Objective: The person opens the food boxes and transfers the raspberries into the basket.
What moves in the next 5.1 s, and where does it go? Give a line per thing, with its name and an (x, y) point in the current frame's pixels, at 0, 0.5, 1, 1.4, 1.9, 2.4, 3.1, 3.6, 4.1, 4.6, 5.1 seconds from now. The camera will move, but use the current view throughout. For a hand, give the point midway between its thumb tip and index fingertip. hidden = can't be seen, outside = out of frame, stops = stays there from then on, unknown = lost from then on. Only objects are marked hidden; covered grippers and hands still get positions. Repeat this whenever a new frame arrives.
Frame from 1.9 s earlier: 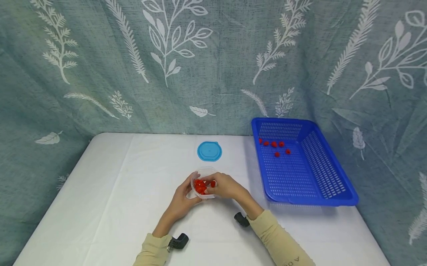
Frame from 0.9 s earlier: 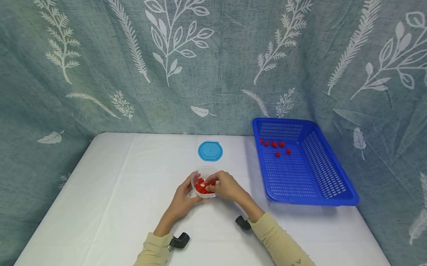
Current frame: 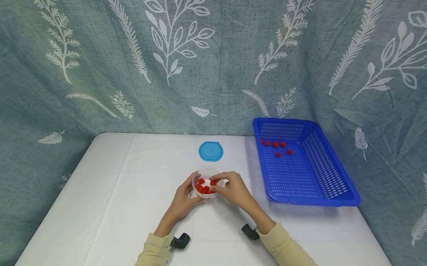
red raspberry: (213, 183) (221, 178) (250, 152) (266, 138) (272, 132) (271, 142) (272, 152) (267, 152) hidden hidden hidden
right hand: (216, 183) (223, 178) (251, 153) (267, 139) (273, 133) (274, 142) (275, 152) (274, 141) (262, 128) (232, 158) (217, 178)

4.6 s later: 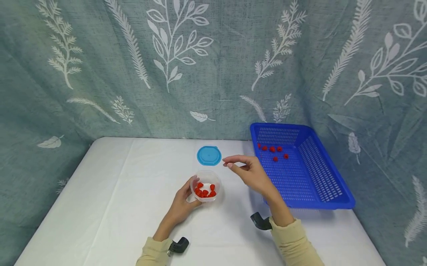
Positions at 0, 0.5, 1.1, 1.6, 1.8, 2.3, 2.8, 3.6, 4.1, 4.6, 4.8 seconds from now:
red raspberry: hidden hidden hidden hidden hidden (206, 190) (207, 186) (216, 176) (247, 146) (264, 129) (270, 129)
right hand: (231, 162) (216, 181) (211, 185) (211, 190) (211, 190) (210, 189) (211, 187) (219, 176) (248, 147) (266, 130) (271, 130)

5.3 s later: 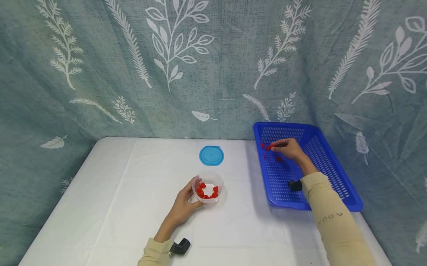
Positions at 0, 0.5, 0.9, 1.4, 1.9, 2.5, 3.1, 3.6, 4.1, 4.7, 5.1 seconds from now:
red raspberry: (271, 146) (273, 154) stops
right hand: (274, 146) (275, 155) (274, 156) (275, 143) (263, 137) (218, 178) (212, 192) (211, 194) (210, 193) (211, 190) (217, 188)

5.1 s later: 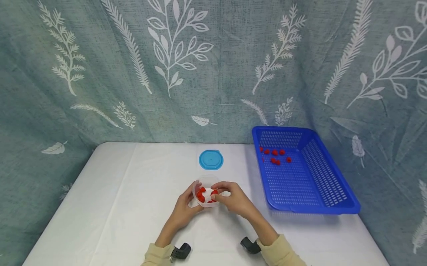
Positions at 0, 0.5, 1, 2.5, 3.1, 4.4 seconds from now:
red raspberry: (214, 193) (216, 194) (232, 181) (281, 150) (294, 156) hidden
right hand: (217, 191) (219, 194) (233, 180) (284, 150) (294, 156) (272, 135)

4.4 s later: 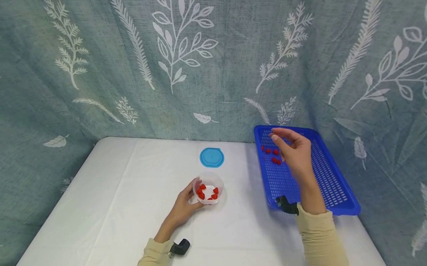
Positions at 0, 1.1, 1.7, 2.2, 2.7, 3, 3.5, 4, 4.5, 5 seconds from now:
red raspberry: hidden hidden (204, 197) (204, 197) (205, 197) (205, 197) (222, 186) (268, 163) (282, 144) (288, 133)
right hand: (275, 134) (213, 190) (210, 193) (210, 193) (210, 192) (210, 192) (228, 182) (272, 159) (287, 141) (294, 130)

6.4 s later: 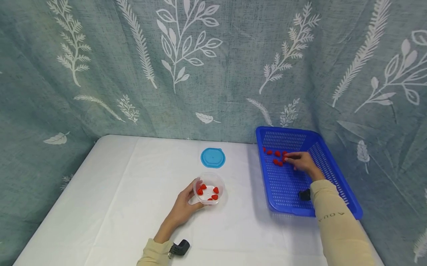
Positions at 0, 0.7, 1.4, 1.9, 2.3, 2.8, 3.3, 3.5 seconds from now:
right hand: (288, 157) (288, 155) (272, 144) (235, 172) (219, 186) (216, 188) (217, 190) (215, 192)

